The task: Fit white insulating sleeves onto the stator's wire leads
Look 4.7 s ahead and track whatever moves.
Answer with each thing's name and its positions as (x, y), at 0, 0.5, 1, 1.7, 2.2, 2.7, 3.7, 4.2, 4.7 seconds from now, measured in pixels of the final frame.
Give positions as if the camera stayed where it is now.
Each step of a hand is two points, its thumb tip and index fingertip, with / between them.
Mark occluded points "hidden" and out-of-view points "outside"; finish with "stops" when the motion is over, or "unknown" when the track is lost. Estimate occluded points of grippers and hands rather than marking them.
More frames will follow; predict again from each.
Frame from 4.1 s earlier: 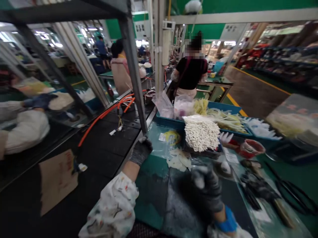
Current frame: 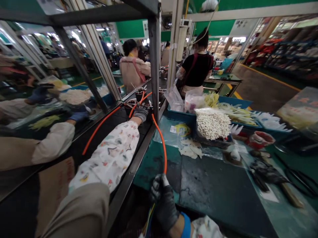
stator with orange cable and white-sleeved leads: (147, 112) (145, 125) (154, 146) (174, 167) (171, 170) (169, 169) (170, 167) (177, 167) (183, 167)
right hand: (162, 174)/(157, 181) (166, 168)/(161, 175) (188, 177)/(181, 179) (199, 174)/(195, 166) (175, 177)/(168, 173) (182, 177)/(177, 176) (192, 184)/(196, 174) (211, 187)/(203, 182) (204, 188)/(198, 183)

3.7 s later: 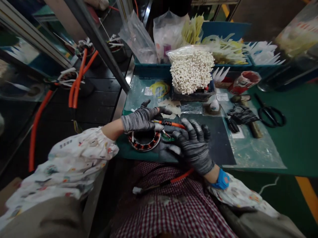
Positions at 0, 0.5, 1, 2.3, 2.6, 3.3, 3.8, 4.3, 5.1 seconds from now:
stator with orange cable and white-sleeved leads: (145, 136) (149, 135) (152, 135) (145, 134) (143, 136) (146, 135) (142, 135) (142, 135) (151, 149)
right hand: (169, 145)/(172, 136) (183, 146)/(176, 143) (174, 150)/(167, 147) (151, 149)/(151, 146) (154, 147)/(152, 144) (177, 124)/(171, 128) (143, 144)/(136, 139) (141, 149)/(138, 145) (152, 164)/(146, 166)

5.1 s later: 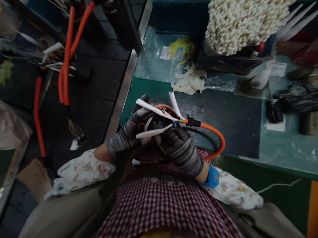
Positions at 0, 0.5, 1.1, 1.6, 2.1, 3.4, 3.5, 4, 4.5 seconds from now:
stator with orange cable and white-sleeved leads: (159, 123) (161, 122) (163, 124) (173, 119) (177, 116) (158, 100) (159, 101) (162, 102) (163, 101)
white cable tie: hidden hidden hidden hidden hidden hidden hidden (187, 118) (176, 118)
left hand: (154, 140)/(154, 108) (157, 137)/(161, 107) (170, 141)/(149, 109) (176, 131)/(165, 102) (174, 127)/(171, 97) (144, 119)/(161, 117) (145, 117)/(160, 117) (170, 118)/(163, 114) (169, 120)/(165, 115)
right hand: (158, 139)/(152, 139) (167, 130)/(166, 104) (171, 131)/(168, 111) (184, 129)/(175, 120) (178, 123)/(181, 98) (247, 50)/(262, 38) (245, 47)/(259, 40) (227, 92)/(248, 91) unknown

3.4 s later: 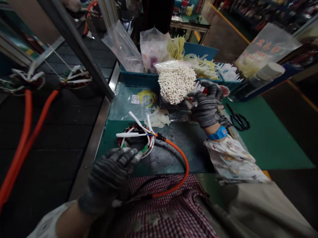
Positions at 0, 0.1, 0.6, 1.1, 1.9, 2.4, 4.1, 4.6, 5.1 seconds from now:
white cable tie: hidden hidden (164, 155) (156, 155) (146, 156) (148, 154) hidden hidden hidden
left hand: (125, 163)/(142, 155) (125, 161)/(141, 156) (150, 154)/(144, 152) (150, 156)/(145, 152) (150, 155)/(147, 150) (150, 153)/(147, 150) (129, 159)/(133, 155) (139, 155)/(138, 156) (145, 159)/(141, 156)
right hand: (186, 100)/(190, 95) (184, 98)/(189, 95) (182, 133)/(192, 132) unknown

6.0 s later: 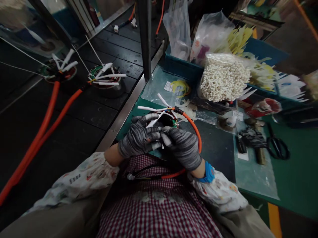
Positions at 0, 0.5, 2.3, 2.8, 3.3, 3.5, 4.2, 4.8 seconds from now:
stator with orange cable and white-sleeved leads: (165, 127) (165, 126) (161, 125) (160, 125) (162, 123) (163, 123) (165, 141) (165, 143)
small white glue bottle: (231, 121) (231, 121) (231, 121) (228, 117) (229, 133) (183, 147) (175, 160) (175, 159)
white cable tie: hidden hidden hidden (149, 142) (149, 138) (149, 137) (167, 172) (166, 172)
white cable tie: (162, 140) (166, 138) hidden hidden hidden hidden (184, 160) hidden
left hand: (160, 141)/(166, 134) (161, 141)/(162, 137) (152, 137)/(157, 137) (155, 120)/(156, 111) unknown
right hand: (163, 133)/(162, 130) (167, 133)/(166, 130) (192, 111)/(186, 112) (227, 120)/(229, 118) (224, 134)/(225, 132) (182, 152)/(183, 144) (170, 162)/(168, 152) (170, 156)/(170, 155)

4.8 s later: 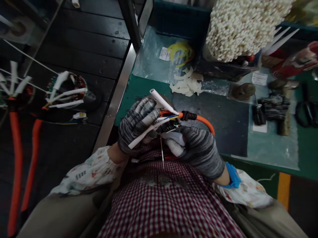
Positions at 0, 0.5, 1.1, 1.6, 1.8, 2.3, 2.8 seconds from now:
stator with orange cable and white-sleeved leads: (159, 123) (161, 122) (171, 118) (182, 111) (184, 109) (181, 105) (172, 102)
small white glue bottle: (174, 138) (175, 137) (194, 131) (203, 119) (204, 117) (256, 93) (249, 90)
white cable tie: (162, 153) (164, 153) (171, 149) (185, 141) (190, 139) (174, 134) (151, 125)
white cable tie: hidden hidden hidden hidden hidden (204, 121) (190, 120)
left hand: (155, 133)/(161, 110) (156, 134)/(164, 109) (180, 117)/(187, 99) (205, 102)/(196, 98) (206, 95)/(196, 91) (203, 108)/(185, 91) (171, 108)/(172, 77)
right hand: (168, 136)/(168, 136) (169, 136)/(168, 136) (186, 131)/(187, 126) (194, 117)/(200, 117) (197, 115)/(201, 117) (252, 94)/(251, 86) unknown

